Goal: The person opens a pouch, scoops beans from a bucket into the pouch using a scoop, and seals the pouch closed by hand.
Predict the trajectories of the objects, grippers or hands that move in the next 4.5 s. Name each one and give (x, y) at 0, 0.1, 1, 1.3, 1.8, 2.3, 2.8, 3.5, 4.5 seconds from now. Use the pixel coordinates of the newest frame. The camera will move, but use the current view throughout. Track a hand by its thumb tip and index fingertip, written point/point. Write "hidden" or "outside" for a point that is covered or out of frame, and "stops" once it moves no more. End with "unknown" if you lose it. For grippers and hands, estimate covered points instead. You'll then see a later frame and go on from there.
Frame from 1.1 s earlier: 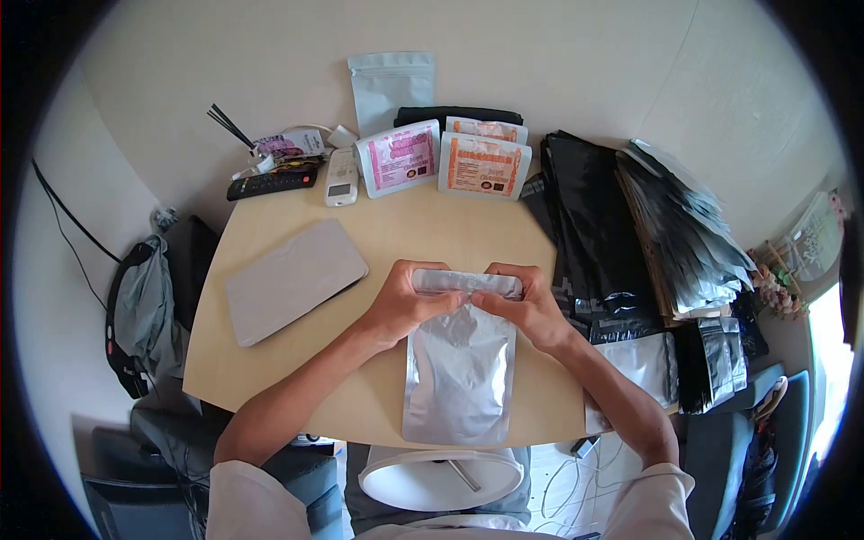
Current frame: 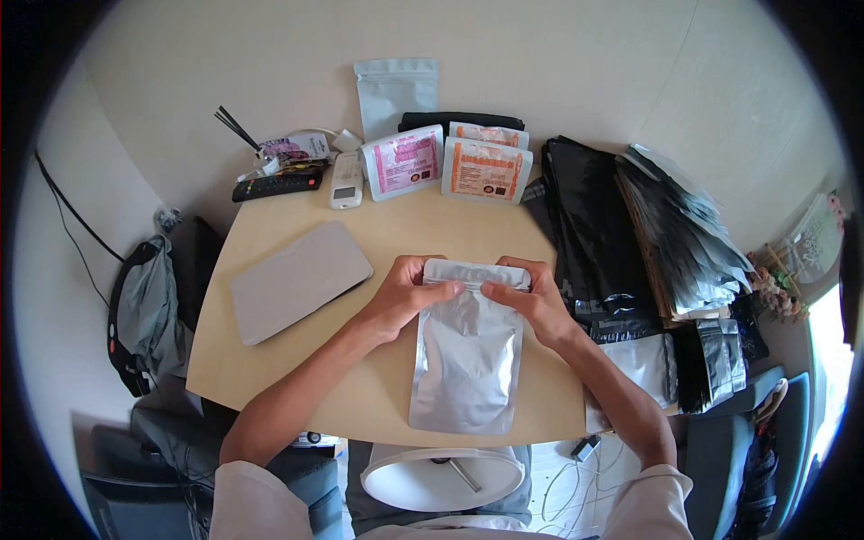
silver foil zip pouch: (468, 347) (469, 346) (471, 340) (473, 339) (462, 351) (463, 346) (464, 341) (462, 257) (479, 259)
left hand: (461, 289)/(466, 271) (460, 286)/(466, 271) (455, 274)/(462, 271) (447, 272)/(440, 280) (465, 290)/(467, 284) (462, 285)/(466, 267) (460, 277)/(461, 262) (453, 265)/(449, 255) (467, 285)/(466, 271)
right hand: (487, 291)/(485, 291) (488, 289)/(485, 290) (492, 284)/(492, 287) (493, 283)/(493, 284) (482, 294)/(475, 282) (486, 282)/(480, 278) (493, 273)/(487, 277) (481, 293)/(474, 273) (492, 286)/(493, 281)

